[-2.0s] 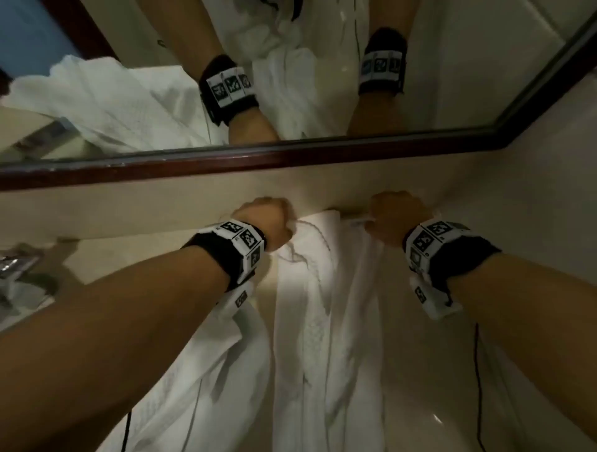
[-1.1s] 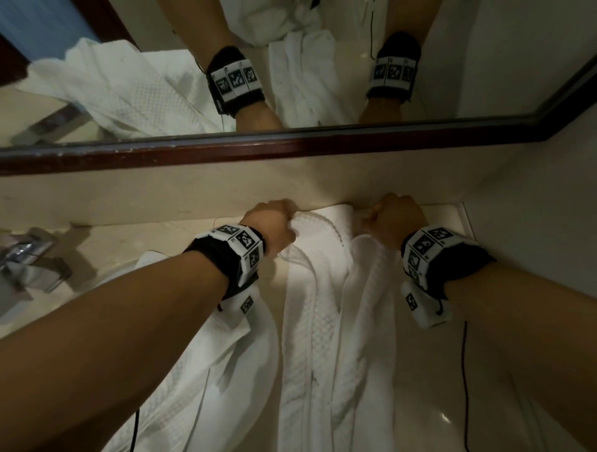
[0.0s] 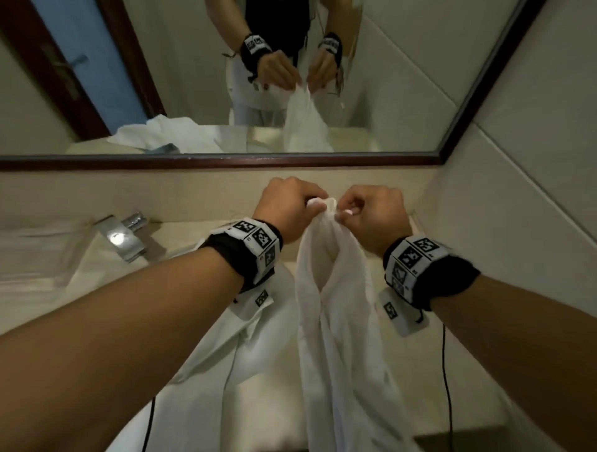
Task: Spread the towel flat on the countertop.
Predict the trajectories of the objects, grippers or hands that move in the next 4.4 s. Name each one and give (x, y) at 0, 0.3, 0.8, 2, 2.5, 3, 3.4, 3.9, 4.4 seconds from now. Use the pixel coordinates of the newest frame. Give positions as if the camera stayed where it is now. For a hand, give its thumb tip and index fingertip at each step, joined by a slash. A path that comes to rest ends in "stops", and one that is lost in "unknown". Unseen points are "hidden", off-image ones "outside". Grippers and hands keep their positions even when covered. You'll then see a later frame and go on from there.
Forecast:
white towel with embossed flower: (343, 340) (335, 412) outside outside outside outside outside outside outside
left hand: (325, 199)/(325, 194) (312, 227)/(316, 217) (319, 301)/(330, 281) (53, 407)/(17, 361) outside outside unknown
right hand: (336, 213)/(338, 211) (335, 242)/(340, 242) (354, 334)/(355, 343) outside outside outside outside outside unknown

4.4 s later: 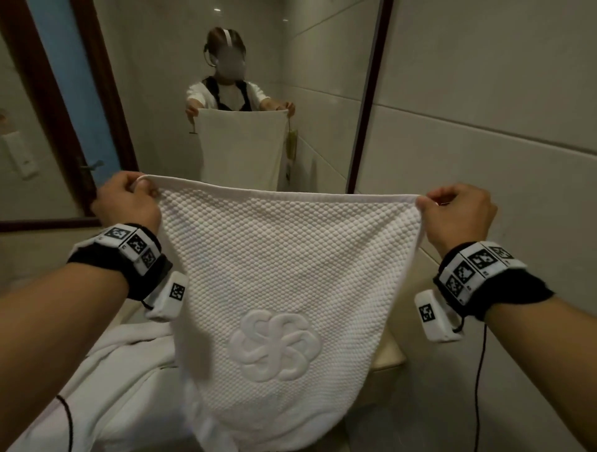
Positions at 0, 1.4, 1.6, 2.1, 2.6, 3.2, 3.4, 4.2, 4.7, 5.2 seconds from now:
white towel with embossed flower: (282, 306) (289, 260) (298, 265) (297, 281) (296, 295) (300, 305) (298, 310) (299, 313) (301, 316) (303, 317)
left hand: (144, 179)/(147, 179) (205, 194)/(209, 194) (221, 212)/(223, 215) (230, 239)/(230, 240) (233, 254)/(229, 257) (234, 256)/(226, 260) (238, 268)/(231, 272) (251, 334)/(242, 337) (255, 362)/(243, 369) (256, 380)/(246, 386)
right hand: (419, 197)/(424, 198) (350, 182)/(354, 183) (348, 197)/(351, 198) (339, 228)/(340, 230) (333, 244)/(335, 245) (333, 250)/(338, 249) (334, 256)/(339, 256) (361, 323)/(366, 323) (367, 351)/(376, 350) (370, 356)/(373, 363)

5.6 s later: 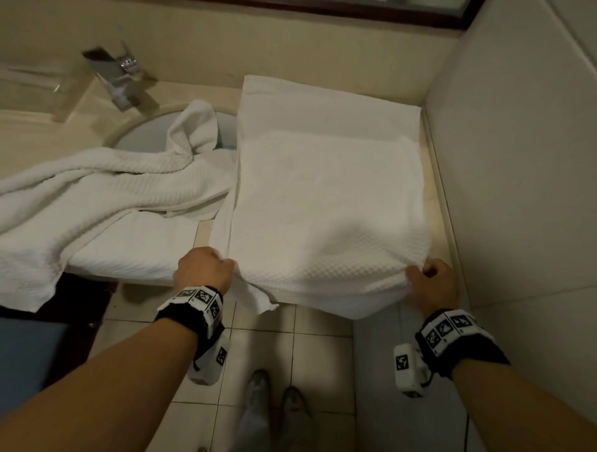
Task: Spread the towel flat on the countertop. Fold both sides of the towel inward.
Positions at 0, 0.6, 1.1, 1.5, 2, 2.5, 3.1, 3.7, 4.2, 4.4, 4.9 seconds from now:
left hand: (228, 262)/(225, 266) (222, 257)/(222, 262) (189, 276)/(191, 266) (193, 272)/(206, 269) (203, 266)/(207, 277) (210, 277)/(213, 274) (211, 276)/(210, 273) (208, 267)/(213, 265) (189, 207)/(194, 212) (177, 187)/(177, 180) (208, 129)/(211, 127)
right hand: (411, 269)/(417, 278) (411, 268)/(413, 273) (426, 270)/(436, 269) (439, 271)/(444, 292) (432, 274)/(434, 287) (434, 271)/(439, 285) (417, 309)/(416, 310) (432, 281)/(428, 286) (437, 231)/(432, 235) (412, 187)/(407, 187) (336, 97)/(335, 100)

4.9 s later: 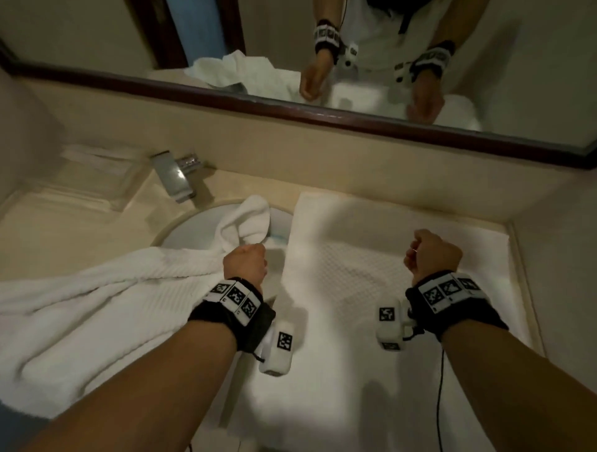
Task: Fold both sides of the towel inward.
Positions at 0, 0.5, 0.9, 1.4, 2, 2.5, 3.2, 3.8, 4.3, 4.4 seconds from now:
white towel with embossed flower: (387, 326) (387, 326) (389, 326) (392, 340) (426, 360) (448, 363) (439, 370) (442, 342) (445, 343) (447, 346)
left hand: (261, 252)/(265, 254) (301, 221)/(293, 225) (324, 215)/(328, 206) (343, 258)/(335, 259) (448, 273)/(440, 282) (513, 277)/(503, 286) (488, 312)/(485, 306) (417, 394)/(412, 390) outside outside
right hand: (414, 232)/(412, 239) (337, 198)/(343, 200) (318, 198)/(324, 206) (361, 201)/(360, 210) (461, 213)/(456, 225) (522, 219)/(523, 218) (496, 262)/(505, 265) (425, 361)/(449, 367) (409, 410)/(430, 428) (413, 425)/(432, 429)

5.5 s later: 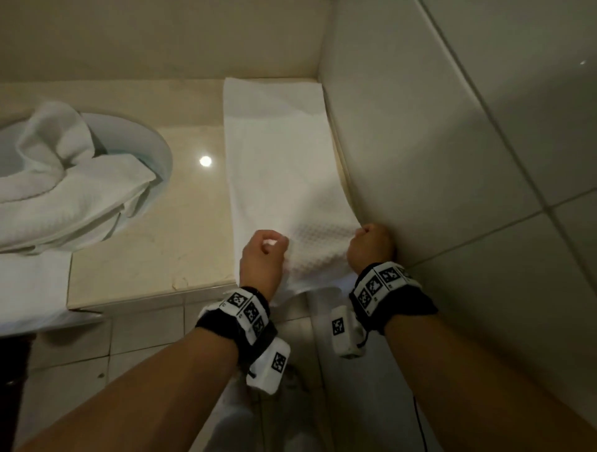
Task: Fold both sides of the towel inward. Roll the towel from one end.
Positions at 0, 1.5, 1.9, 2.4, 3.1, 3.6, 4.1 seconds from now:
white towel with embossed flower: (289, 191) (283, 201) (282, 199) (282, 203) (285, 213) (286, 225) (283, 233)
left hand: (284, 238)/(285, 241) (245, 251)/(242, 244) (242, 252)/(241, 244) (229, 279)/(240, 278) (253, 314)/(240, 307) (242, 335)/(242, 334) (227, 343)/(223, 335)
right hand: (360, 234)/(359, 233) (344, 275)/(344, 286) (341, 271)/(344, 282) (326, 293)/(328, 280) (309, 326)/(313, 317) (308, 354)/(310, 345) (319, 355)/(337, 333)

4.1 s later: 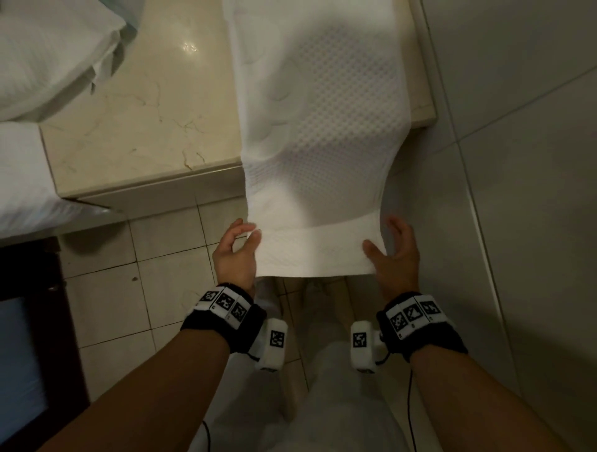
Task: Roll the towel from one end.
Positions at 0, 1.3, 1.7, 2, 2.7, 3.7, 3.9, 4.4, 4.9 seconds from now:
white towel with embossed flower: (319, 93) (331, 68) (326, 67) (322, 56) (329, 62) (325, 51) (324, 49) (316, 47) (318, 39)
left hand: (260, 235)/(255, 227) (248, 227)/(273, 205) (259, 241)/(276, 239) (273, 239)/(247, 253) (259, 215)/(249, 214) (272, 229)/(268, 195) (260, 198)/(265, 189) (241, 181)/(265, 185) (289, 216)/(262, 161)
right hand: (366, 242)/(386, 219) (429, 202)/(431, 205) (431, 192)/(433, 186) (423, 193)/(419, 189) (439, 201)/(440, 178) (417, 196)/(409, 196) (417, 192)/(416, 188) (396, 242)/(406, 195) (406, 182)/(402, 176)

